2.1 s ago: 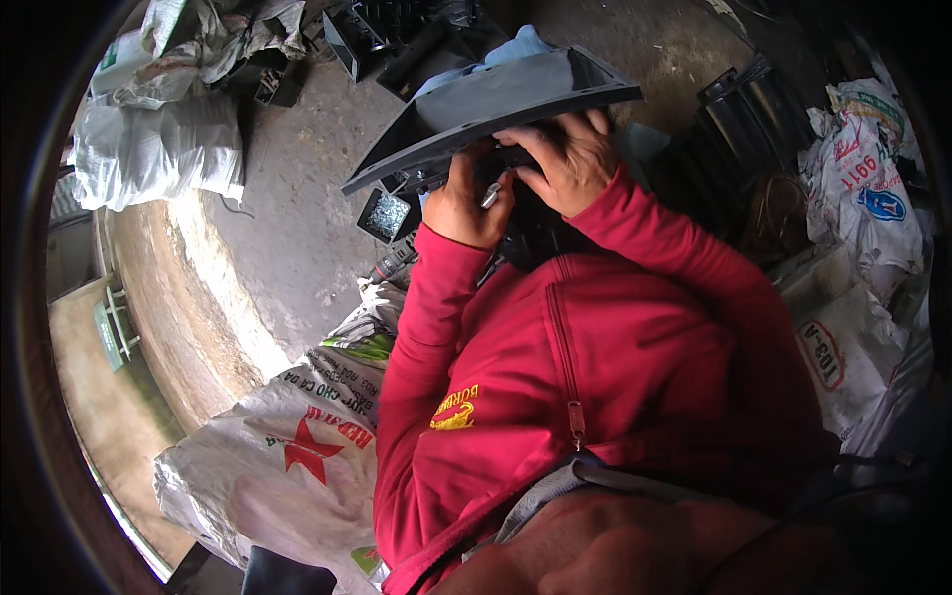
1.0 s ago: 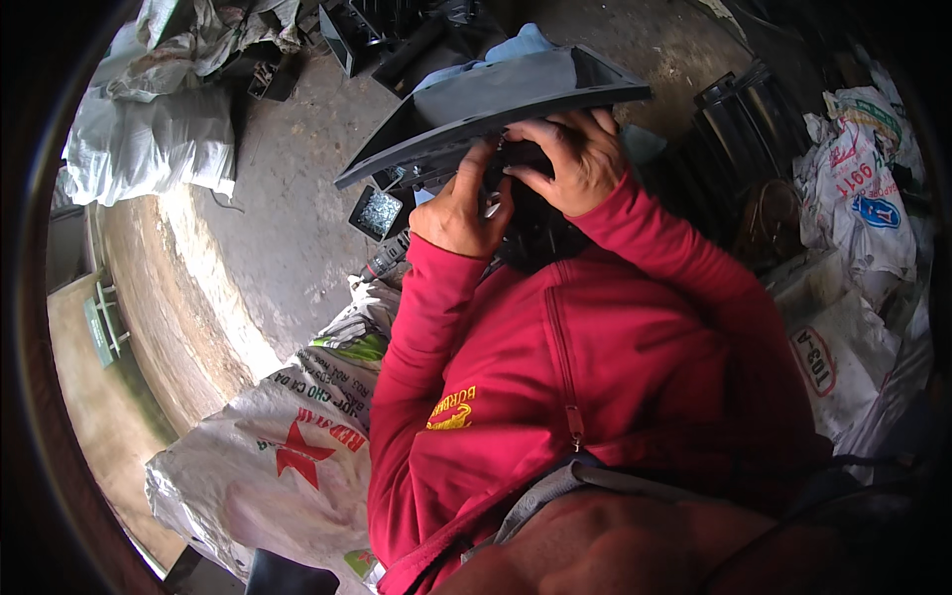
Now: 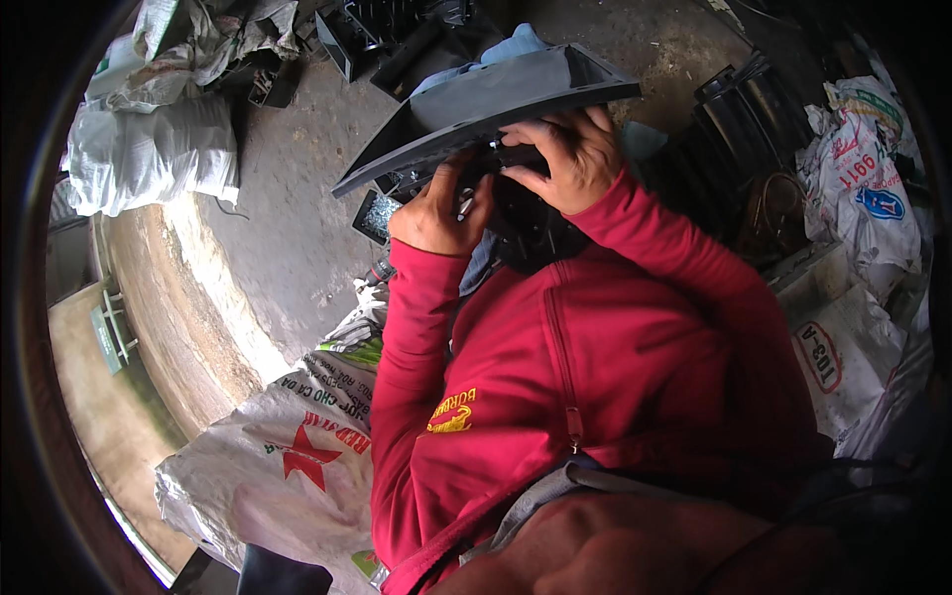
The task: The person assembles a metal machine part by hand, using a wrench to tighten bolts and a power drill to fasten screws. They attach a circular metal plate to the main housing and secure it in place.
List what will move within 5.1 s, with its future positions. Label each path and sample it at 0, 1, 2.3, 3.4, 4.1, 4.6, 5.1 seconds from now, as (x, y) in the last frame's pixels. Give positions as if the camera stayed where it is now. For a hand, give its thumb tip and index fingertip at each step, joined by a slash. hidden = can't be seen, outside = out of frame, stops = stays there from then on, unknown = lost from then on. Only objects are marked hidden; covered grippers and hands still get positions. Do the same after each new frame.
silver combination wrench: (467, 201) (463, 193) (442, 239) (439, 206) (388, 220) (510, 200) (501, 192)
left hand: (492, 184)/(474, 150) (501, 179)/(472, 146) (445, 257)/(411, 206) (473, 179)/(466, 164) (425, 186)/(431, 168) (508, 175)/(506, 156) (502, 170)/(498, 149)
right hand: (518, 168)/(511, 125) (512, 171)/(490, 133) (510, 169)/(486, 134) (516, 166)/(509, 118) (506, 167)/(512, 122) (505, 169)/(504, 122) (503, 168)/(500, 124)

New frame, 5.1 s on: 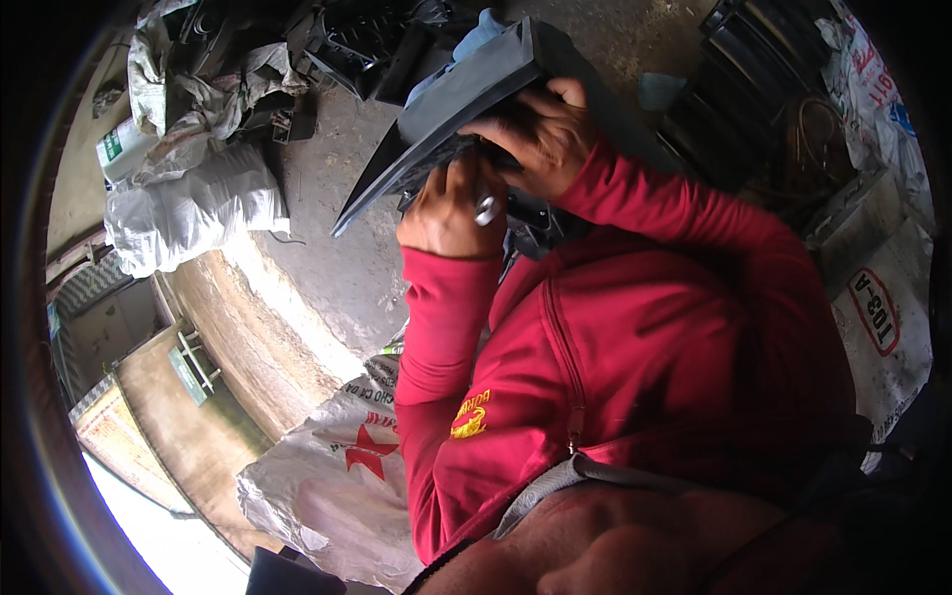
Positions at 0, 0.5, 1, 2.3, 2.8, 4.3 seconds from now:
silver combination wrench: (483, 190) (422, 226) (412, 216) (480, 202) (411, 238) (411, 239)
left hand: (480, 169)/(469, 151) (445, 188)/(437, 169) (422, 183)/(441, 163) (480, 171)/(468, 160) (432, 191)/(438, 173) (445, 193)/(435, 176)
right hand: (487, 164)/(461, 128) (487, 164)/(464, 126) (499, 162)/(488, 138) (493, 165)/(486, 137) (494, 167)/(487, 142) (503, 166)/(493, 148)

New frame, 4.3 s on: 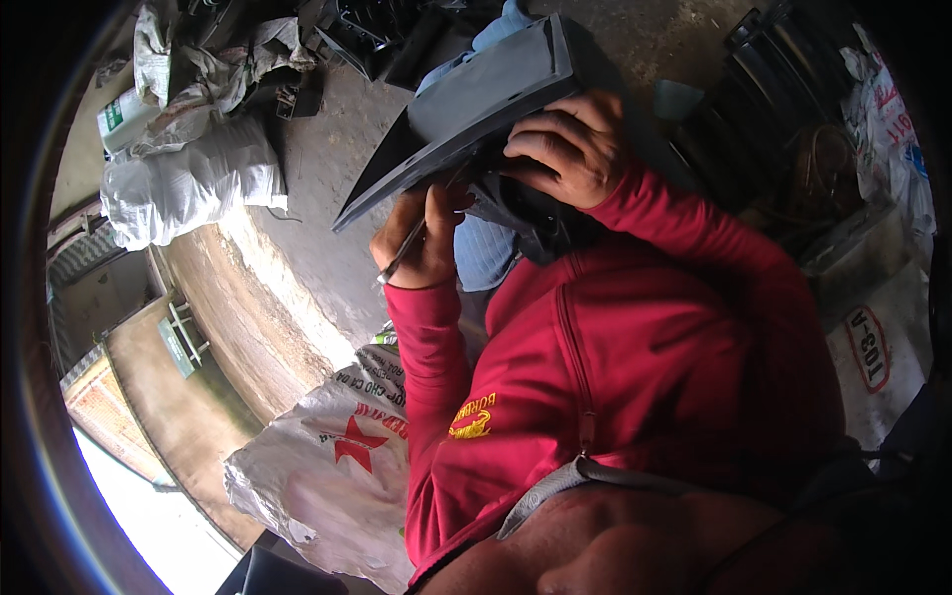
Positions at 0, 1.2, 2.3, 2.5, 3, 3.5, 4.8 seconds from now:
silver combination wrench: (415, 235) (475, 222) (501, 215) (481, 222) (422, 236) (452, 231) (435, 238)
left hand: (454, 190)/(445, 171) (486, 179)/(477, 159) (488, 182)/(484, 162) (490, 176)/(478, 158) (447, 186)/(446, 171) (470, 174)/(466, 163) (457, 178)/(465, 162)
right hand: (517, 166)/(509, 147) (521, 173)/(527, 136) (546, 146)/(540, 38) (549, 149)/(545, 41) (547, 146)/(545, 39) (545, 149)/(540, 49) (552, 152)/(547, 44)

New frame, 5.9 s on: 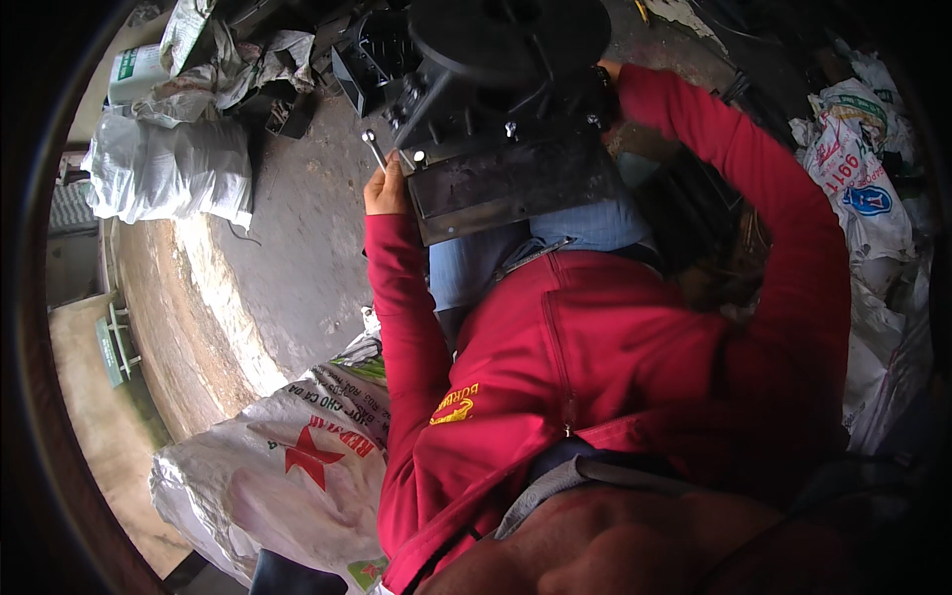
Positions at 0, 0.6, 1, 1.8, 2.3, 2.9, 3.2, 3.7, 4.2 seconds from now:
black machine housing with round plate: (503, 112) (504, 144) (498, 139) (498, 139) (498, 139) (491, 129) (484, 117) (486, 121) (489, 125)
silver combination wrench: (379, 156) (406, 216) (426, 259) (460, 225) (469, 192) (460, 173) (445, 150) (477, 150) (462, 154)
left hand: (393, 157)/(406, 153) (409, 179)/(416, 175) (407, 246)/(426, 249) (455, 249)/(456, 228) (462, 208)/(457, 173) (452, 197)/(448, 157) (446, 186)/(439, 141) (466, 184)/(469, 144) (456, 198)/(458, 155)
right hand: (550, 68)/(558, 63) (580, 143)/(576, 77) (548, 187)/(542, 159) (500, 161)/(507, 153) (503, 165)/(508, 155) (529, 151)/(533, 67) (518, 146)/(527, 69) (521, 148)/(530, 74) (528, 149)/(539, 71)

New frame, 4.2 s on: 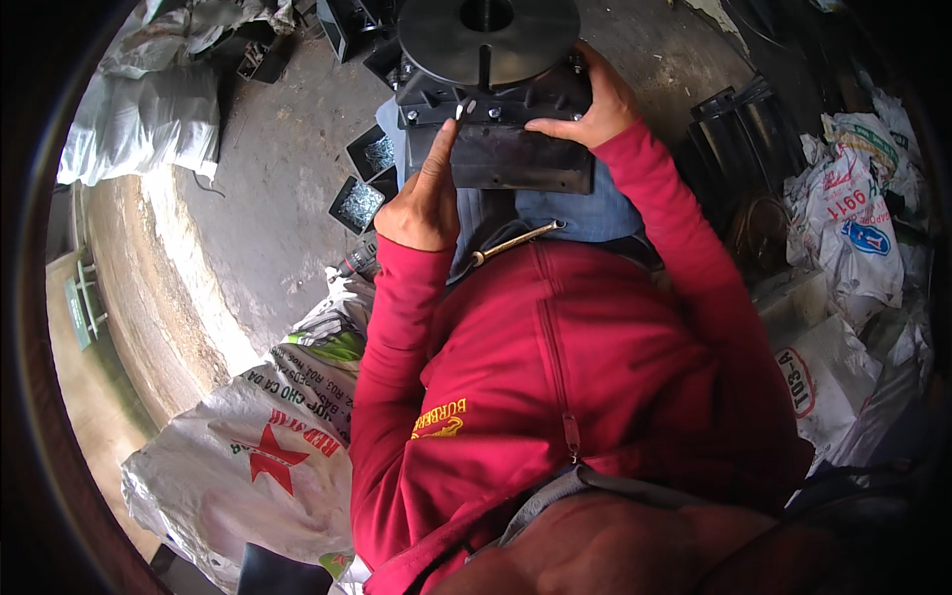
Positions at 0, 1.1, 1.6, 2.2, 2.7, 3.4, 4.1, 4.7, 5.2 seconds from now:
silver combination wrench: (455, 125) (478, 114) (469, 115) (458, 125) (455, 124) (463, 118) (419, 154) (462, 116) (465, 114)
silver combination wrench: (515, 241) (515, 241) (515, 241) (515, 241) (515, 241) (515, 241) (513, 177) (511, 112) (517, 114)
left hand: (441, 175)/(450, 126) (471, 122)/(476, 98) (482, 124)/(475, 104) (451, 168)/(451, 123) (455, 164)/(457, 118) (450, 162)/(454, 119) (421, 185)/(423, 163) (441, 161)/(453, 116) (456, 154)/(468, 107)
right hand: (533, 124)/(564, 39) (553, 122)/(585, 87) (497, 123)/(498, 107) (493, 121)/(497, 111) (493, 120)/(499, 110) (497, 120)/(505, 111) (518, 246)/(520, 239) (528, 116)/(533, 129) (526, 115)/(540, 132)

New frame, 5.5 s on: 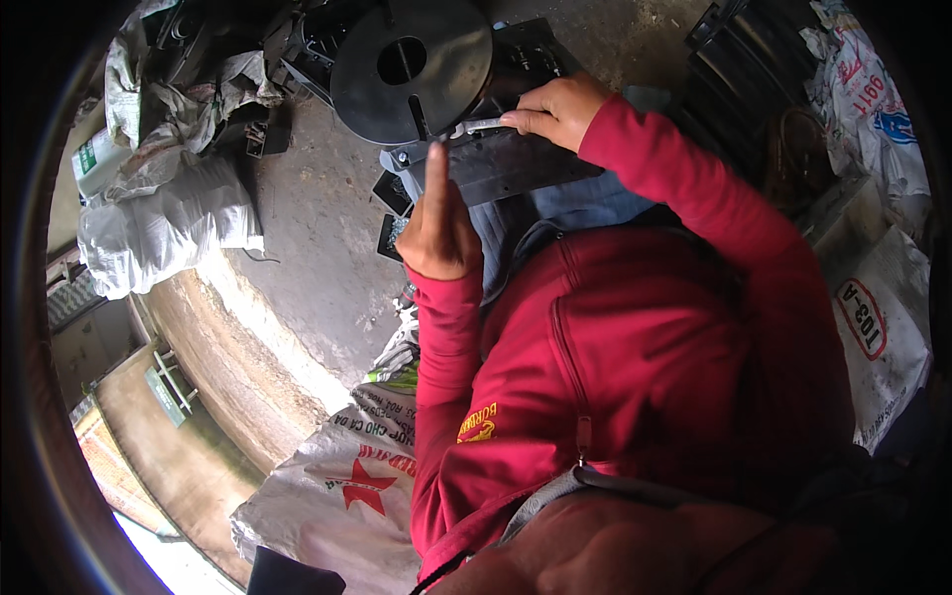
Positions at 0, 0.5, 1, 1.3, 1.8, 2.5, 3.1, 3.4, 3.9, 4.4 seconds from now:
silver combination wrench: (440, 147) (458, 136) (477, 143) (433, 169) (457, 147) (461, 143) (428, 227) (444, 174) (469, 146) (464, 158)
left hand: (445, 180)/(437, 139) (459, 188)/(446, 145) (464, 188)/(456, 149) (435, 207)/(421, 178) (453, 202)/(435, 159) (468, 192)/(454, 152) (451, 213)/(434, 183) (446, 221)/(436, 184) (462, 195)/(453, 154) (457, 218)/(444, 173)
right hand: (500, 122)/(523, 128) (500, 125)/(525, 129) (506, 117)/(526, 120) (512, 109)/(530, 121) (506, 118)/(538, 124) (501, 123)/(536, 131) (500, 117)/(538, 130) (507, 119)/(542, 129) (506, 123)/(537, 126) (515, 116)/(547, 122)

